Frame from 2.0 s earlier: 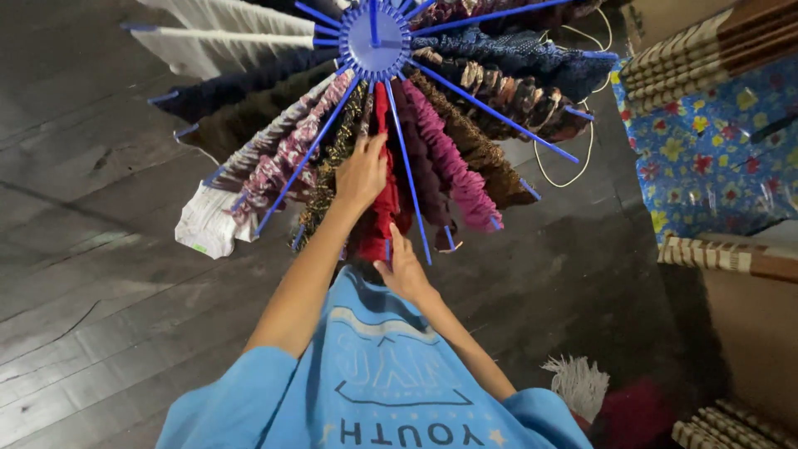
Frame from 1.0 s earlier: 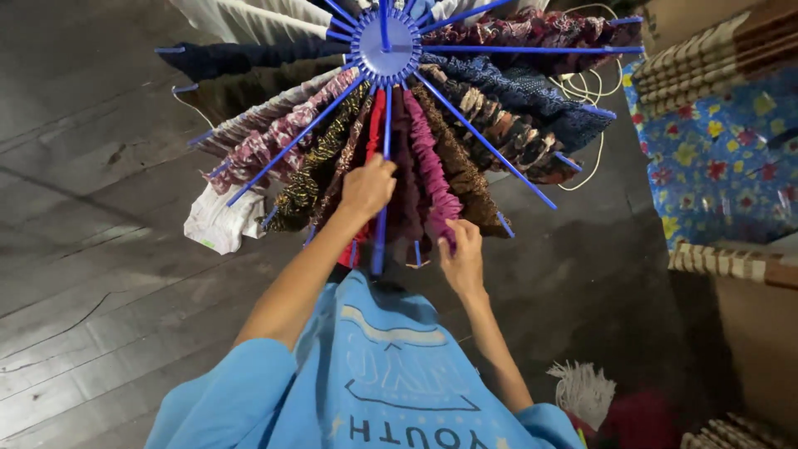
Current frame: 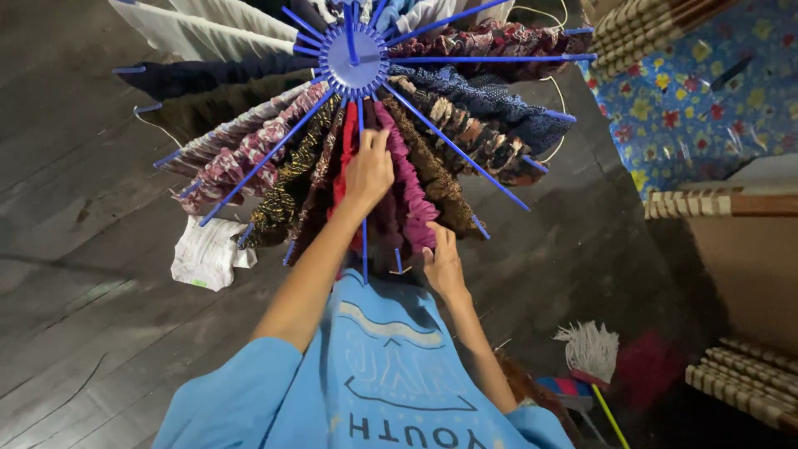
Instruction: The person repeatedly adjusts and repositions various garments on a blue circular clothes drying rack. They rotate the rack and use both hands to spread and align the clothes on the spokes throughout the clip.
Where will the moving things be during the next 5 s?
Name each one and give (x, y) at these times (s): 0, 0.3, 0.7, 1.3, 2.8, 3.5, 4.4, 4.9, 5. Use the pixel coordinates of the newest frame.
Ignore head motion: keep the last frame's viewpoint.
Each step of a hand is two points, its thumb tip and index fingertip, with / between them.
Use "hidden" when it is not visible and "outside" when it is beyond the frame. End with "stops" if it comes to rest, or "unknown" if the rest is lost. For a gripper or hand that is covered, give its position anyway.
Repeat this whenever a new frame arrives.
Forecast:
left hand: (387, 155)/(389, 131) (386, 156)/(394, 131) (384, 143)/(389, 123) (392, 141)/(396, 133) (413, 177)/(412, 178) (422, 187)/(421, 186) (436, 222)/(433, 221) (426, 212)/(425, 210) (436, 218)/(435, 215)
right hand: (424, 251)/(427, 223) (424, 250)/(420, 225) (433, 262)/(426, 229) (442, 261)/(429, 243) (444, 257)/(432, 240) (446, 258)/(433, 239) (445, 254)/(446, 228) (436, 261)/(436, 239) (437, 263)/(437, 239)

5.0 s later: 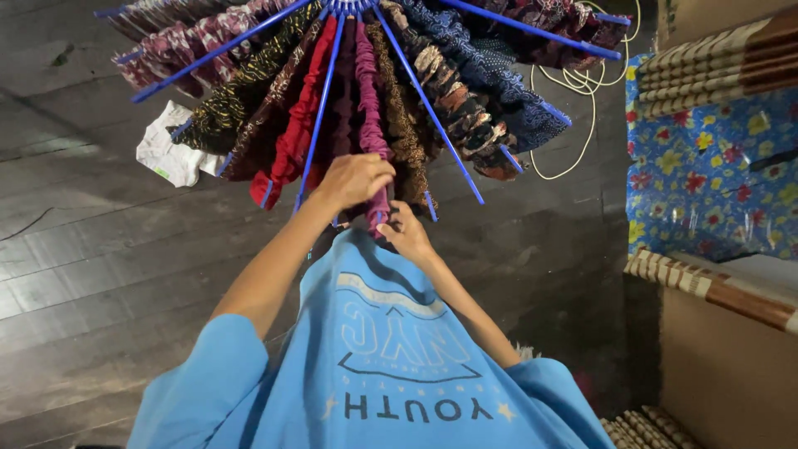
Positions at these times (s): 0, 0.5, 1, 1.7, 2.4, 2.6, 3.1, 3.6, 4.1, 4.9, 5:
magenta garment: (370, 127) (371, 130) (367, 136) (375, 136) (378, 156) (379, 156) (376, 143) (384, 159) stops
brown patterned garment: (399, 122) (399, 122) (399, 122) (399, 122) (399, 122) (399, 122) (399, 122) (401, 131) (400, 131) (402, 140) (400, 143)
left hand: (392, 178)/(393, 175) (385, 192)/(384, 181) (379, 187)/(380, 170) (387, 166)/(385, 148) (392, 104)/(378, 75) (388, 119)/(380, 99) (374, 73)/(372, 38) (386, 88)/(392, 73) (393, 113)/(402, 95) (389, 120)/(396, 111) (387, 97)/(383, 70)
right hand: (380, 226)/(392, 202) (387, 223)/(394, 203) (392, 235)/(390, 211) (390, 222)/(390, 195) (385, 221)/(387, 195) (388, 220)/(389, 196) (384, 219)/(385, 197) (413, 192)/(425, 162) (413, 192)/(419, 177) (406, 195)/(408, 181) (405, 196)/(405, 183)

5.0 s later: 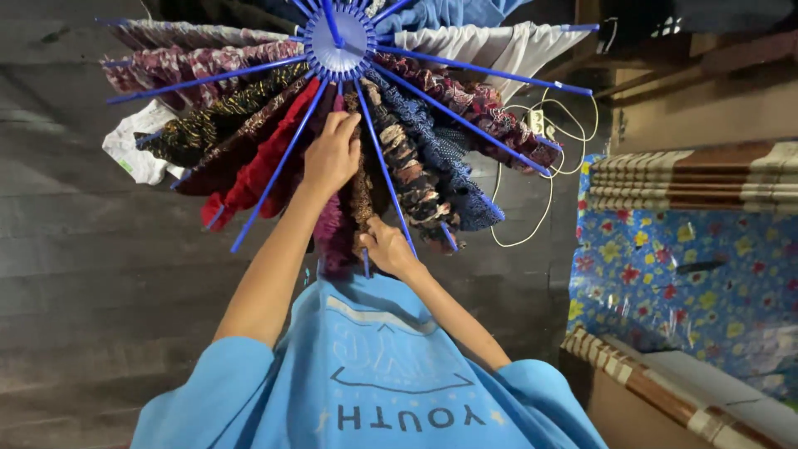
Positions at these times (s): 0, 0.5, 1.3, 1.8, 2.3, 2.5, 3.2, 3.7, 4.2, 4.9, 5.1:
blue circular drying rack: (338, 42) (338, 42) (338, 42) (343, 58) stops
brown patterned garment: (360, 187) (261, 185) stops
navy dotted garment: (436, 152) (436, 152) (455, 148) (443, 166) (411, 188) (394, 192) (354, 183) stops
white garment: (489, 52) (489, 52) (489, 52) (489, 52) (489, 52) (489, 52) (462, 176) (456, 176) (446, 154) (457, 163) (463, 162)
left hand: (358, 144)/(359, 120) (392, 169)/(400, 141) (427, 139)/(420, 100) (436, 172)/(432, 158) (402, 191)/(400, 185) (387, 192)/(386, 189) (460, 172)/(465, 165) (438, 162)/(444, 151) (444, 192)/(441, 182) (429, 211)/(425, 211) (429, 214)/(425, 214)
right hand: (362, 237)/(366, 225) (402, 225)/(396, 218) (482, 205)/(494, 182) (461, 232)/(463, 217) (561, 186)/(566, 171) (553, 183)/(569, 157) (504, 211)/(505, 200) (498, 218)/(499, 208) (483, 180)/(475, 169) (413, 158)/(409, 132) (415, 145)/(421, 143)

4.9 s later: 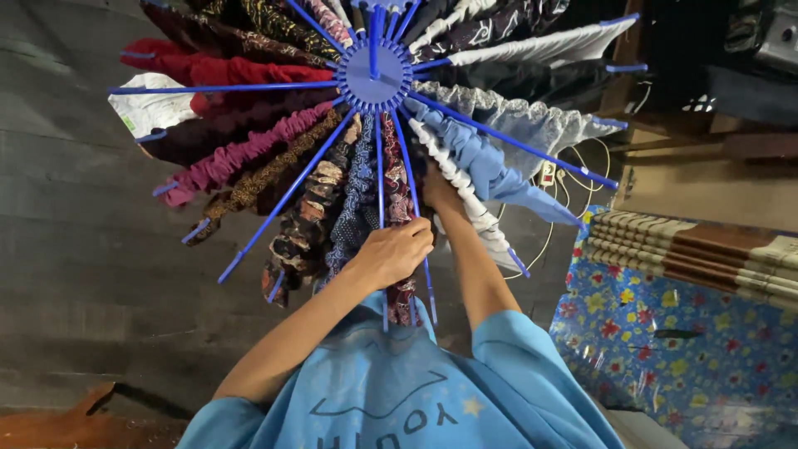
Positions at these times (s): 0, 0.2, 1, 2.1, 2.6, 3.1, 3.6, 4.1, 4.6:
white garment: (468, 197) (472, 197) (459, 207) (460, 206) (464, 211) (465, 216) (474, 222) (478, 215) (468, 194)
left hand: (433, 248)/(429, 247) (433, 253)/(429, 251) (442, 242)/(434, 242) (435, 150)/(431, 137) (439, 157)/(438, 150) (443, 158)/(443, 153) (466, 193)/(461, 194) (462, 187)/(460, 189) (492, 219)/(488, 223)
right hand: (424, 183)/(425, 157) (429, 170)/(435, 169) (446, 148)/(431, 130) (482, 237)/(493, 223) (499, 245)/(505, 237) (495, 253)/(501, 241) (499, 264)/(503, 247) (501, 261)/(507, 247) (505, 261)/(511, 247)

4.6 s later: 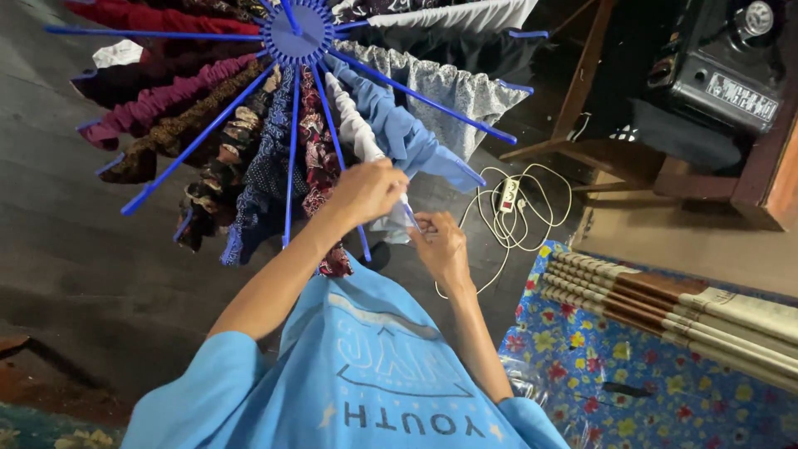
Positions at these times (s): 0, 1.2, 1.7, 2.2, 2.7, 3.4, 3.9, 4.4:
white garment: (368, 150) (381, 167) (381, 167) (381, 167) (381, 167) (372, 140) (357, 137) (361, 147)
light blue garment: (401, 131) (417, 128) (403, 128) (399, 123) (400, 116) (397, 99) (393, 87) (380, 82)
left hand: (401, 190)/(398, 194) (405, 131)/(411, 112) (375, 123)/(378, 105) (364, 122)/(367, 101) (355, 107)/(365, 89) (374, 132)/(364, 137) (361, 139)/(358, 141) (374, 154)/(372, 132)
right hand: (408, 233)/(416, 220) (449, 172)/(455, 163) (446, 178)/(452, 168) (446, 177)/(451, 167) (450, 177)/(455, 167) (431, 139)/(435, 101) (381, 136)/(374, 117) (389, 169)/(379, 152)

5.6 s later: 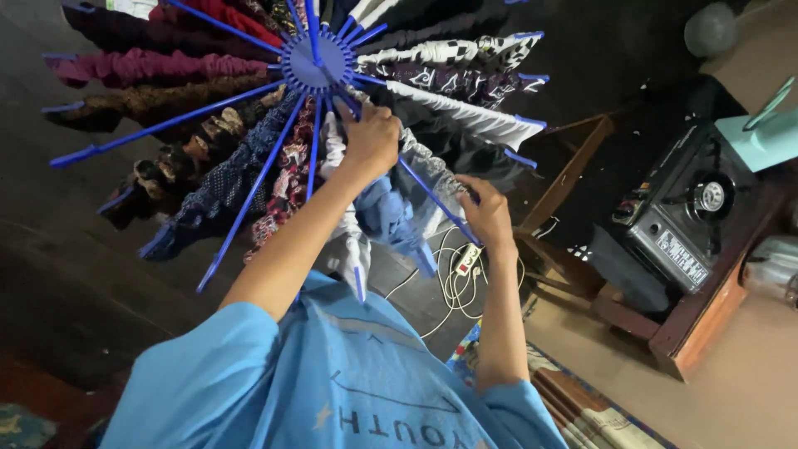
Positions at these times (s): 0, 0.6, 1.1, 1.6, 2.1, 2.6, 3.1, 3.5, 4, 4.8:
blue circular drying rack: (317, 62) (317, 62) (320, 70) (319, 67) (288, 64) (292, 64) (296, 65) (295, 59) (297, 66) (293, 59)
navy dotted garment: (224, 181) (224, 181) (224, 181) (224, 181) (224, 181) (224, 181) (283, 202) (286, 197) (293, 201) (295, 160)
grey speckled garment: (430, 172) (431, 157) (396, 153) stops
left hand: (388, 143)/(394, 137) (398, 112)/(403, 96) (333, 126)/(331, 115) (278, 169)/(274, 154) (259, 211)/(251, 205) (250, 177)/(238, 177) (270, 184)/(258, 171) (271, 177)/(260, 171) (224, 192)/(218, 186) (330, 202)/(338, 175)
right hand: (459, 196)/(456, 177) (458, 193)/(456, 175) (495, 167)/(509, 146) (455, 202)/(464, 185) (391, 220)/(386, 211) (304, 259)/(298, 248) (263, 256)/(268, 222) (248, 262)/(274, 210) (270, 257)/(283, 210) (347, 244)/(355, 215)

